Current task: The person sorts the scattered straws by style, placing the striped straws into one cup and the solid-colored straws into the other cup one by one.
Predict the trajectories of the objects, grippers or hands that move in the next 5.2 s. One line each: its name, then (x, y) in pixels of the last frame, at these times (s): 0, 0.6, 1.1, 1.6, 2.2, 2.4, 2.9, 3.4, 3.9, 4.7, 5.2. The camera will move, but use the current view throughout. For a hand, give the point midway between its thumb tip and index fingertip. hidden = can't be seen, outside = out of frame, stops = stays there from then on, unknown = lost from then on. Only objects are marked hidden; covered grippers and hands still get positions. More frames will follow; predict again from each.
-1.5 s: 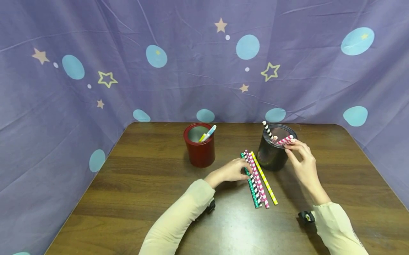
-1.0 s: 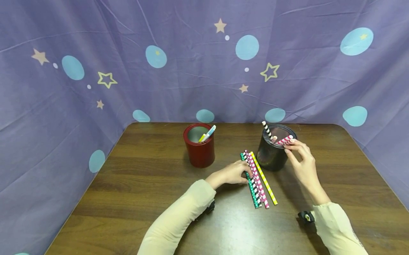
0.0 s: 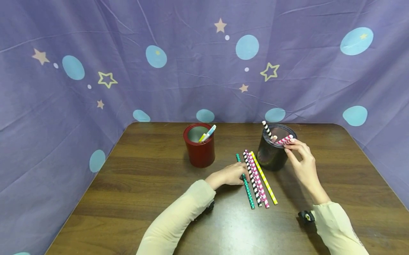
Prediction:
green patterned straw: (245, 181) (245, 181) (248, 176) (251, 171) (253, 163) (254, 160) (256, 144) (256, 133) (260, 124) (265, 126) (270, 138)
left hand: (241, 183) (240, 184) (244, 178) (246, 172) (249, 164) (249, 161) (250, 148) (251, 134) (256, 125) (261, 127) (259, 134)

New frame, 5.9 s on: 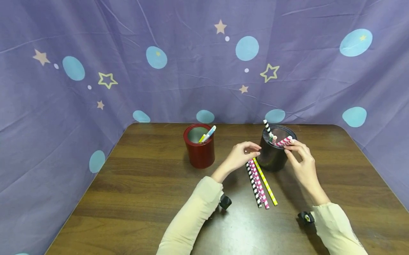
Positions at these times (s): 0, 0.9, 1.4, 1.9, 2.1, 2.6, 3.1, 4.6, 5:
black and white striped straw: (252, 181) (252, 181) (252, 181) (252, 180) (252, 180) (249, 181) (247, 181) (256, 174) (257, 167)
left hand: (256, 151) (250, 167) (249, 174) (248, 178) (248, 180) (245, 182) (243, 184) (251, 174) (253, 167)

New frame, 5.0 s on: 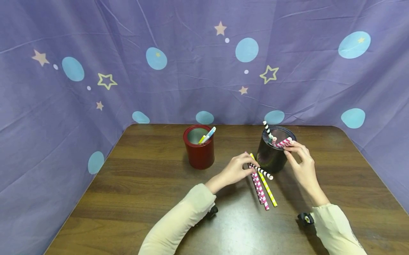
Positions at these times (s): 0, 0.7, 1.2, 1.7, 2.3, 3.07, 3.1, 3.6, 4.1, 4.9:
black and white striped straw: (257, 169) (254, 154) (253, 139) (252, 129) (259, 125) (264, 125) (264, 125) (266, 129) (266, 133) (271, 133)
left hand: (252, 168) (251, 153) (250, 141) (248, 130) (254, 125) (259, 126) (259, 126) (261, 130) (262, 134) (255, 143)

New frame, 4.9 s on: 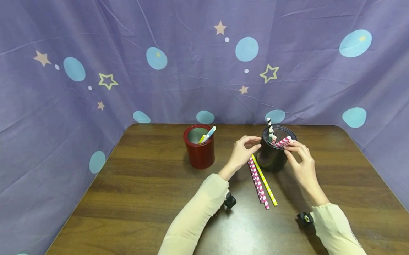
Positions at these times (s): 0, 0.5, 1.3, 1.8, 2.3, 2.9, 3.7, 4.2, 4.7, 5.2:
magenta and white patterned straw: (254, 177) (254, 177) (254, 177) (254, 177) (253, 177) (250, 178) (250, 169) (254, 165) (253, 156) (250, 147)
left hand: (255, 142) (254, 158) (249, 175) (250, 179) (251, 182) (247, 185) (250, 178) (253, 168) (251, 157) (246, 147)

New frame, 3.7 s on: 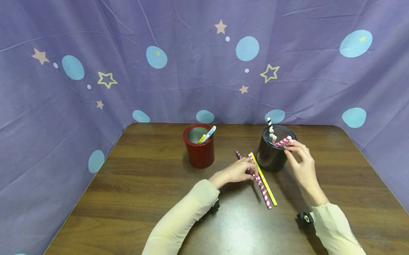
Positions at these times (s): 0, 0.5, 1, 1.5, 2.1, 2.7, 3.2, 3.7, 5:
magenta and white patterned straw: (251, 169) (255, 165) (254, 156) (250, 147) (251, 141) (254, 133) (261, 132) (266, 131) (272, 139)
left hand: (250, 178) (253, 168) (252, 157) (246, 147) (244, 141) (246, 133) (251, 130) (258, 129) (263, 136)

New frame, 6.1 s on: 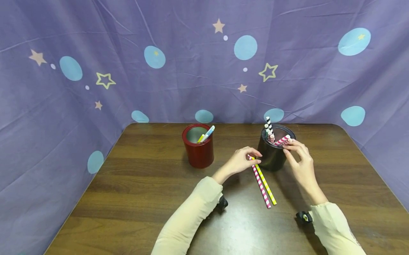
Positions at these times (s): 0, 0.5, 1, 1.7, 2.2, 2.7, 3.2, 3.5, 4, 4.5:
pink and white striped straw: (259, 181) (259, 181) (259, 181) (259, 180) (257, 181) (254, 182) (254, 182) (254, 182) (254, 179) (258, 172)
left hand: (256, 159) (256, 170) (256, 176) (255, 181) (253, 184) (251, 185) (251, 186) (250, 186) (251, 183) (254, 174)

